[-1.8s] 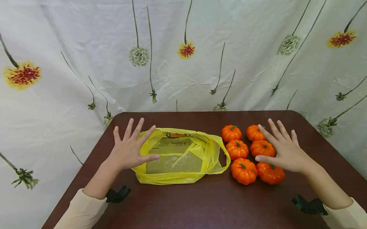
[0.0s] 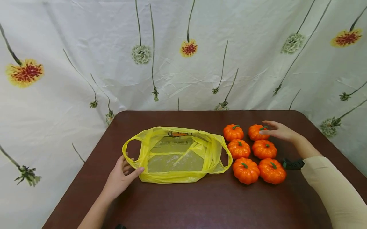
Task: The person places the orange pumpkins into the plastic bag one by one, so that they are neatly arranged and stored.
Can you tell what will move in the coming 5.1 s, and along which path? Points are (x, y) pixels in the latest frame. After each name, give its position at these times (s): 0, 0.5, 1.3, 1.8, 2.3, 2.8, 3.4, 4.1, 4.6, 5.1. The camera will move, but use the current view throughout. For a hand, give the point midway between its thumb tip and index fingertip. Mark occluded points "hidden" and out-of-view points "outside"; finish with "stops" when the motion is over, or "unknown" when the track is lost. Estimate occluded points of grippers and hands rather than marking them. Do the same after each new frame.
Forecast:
small orange pumpkin: (259, 132) (259, 132) (259, 132) (260, 126) (257, 122) (246, 121) (229, 123) (205, 128) (192, 133) (178, 140)
left hand: (128, 159) (133, 162) stops
right hand: (253, 126) (252, 129) (252, 129) (253, 122) (251, 117) (240, 118) (223, 119) (199, 125) (186, 130) (171, 136)

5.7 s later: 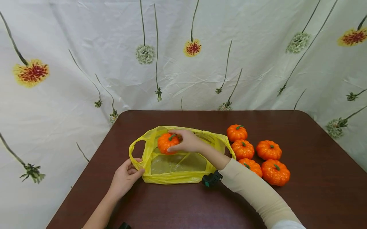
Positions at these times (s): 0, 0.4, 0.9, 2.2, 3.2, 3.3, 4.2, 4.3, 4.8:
right hand: (160, 140) (157, 140) (156, 139) (167, 136) (205, 123) (209, 122) (230, 122) (229, 125) (229, 131)

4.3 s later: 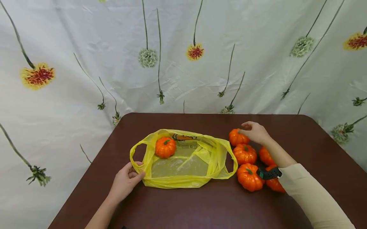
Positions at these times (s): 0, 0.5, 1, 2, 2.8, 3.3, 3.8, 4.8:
small orange pumpkin: (239, 137) (239, 137) (239, 137) (235, 126) (219, 128) (204, 135) (193, 143) (187, 148)
right hand: (232, 128) (231, 134) (231, 135) (226, 122) (211, 123) (196, 130) (186, 138) (179, 143)

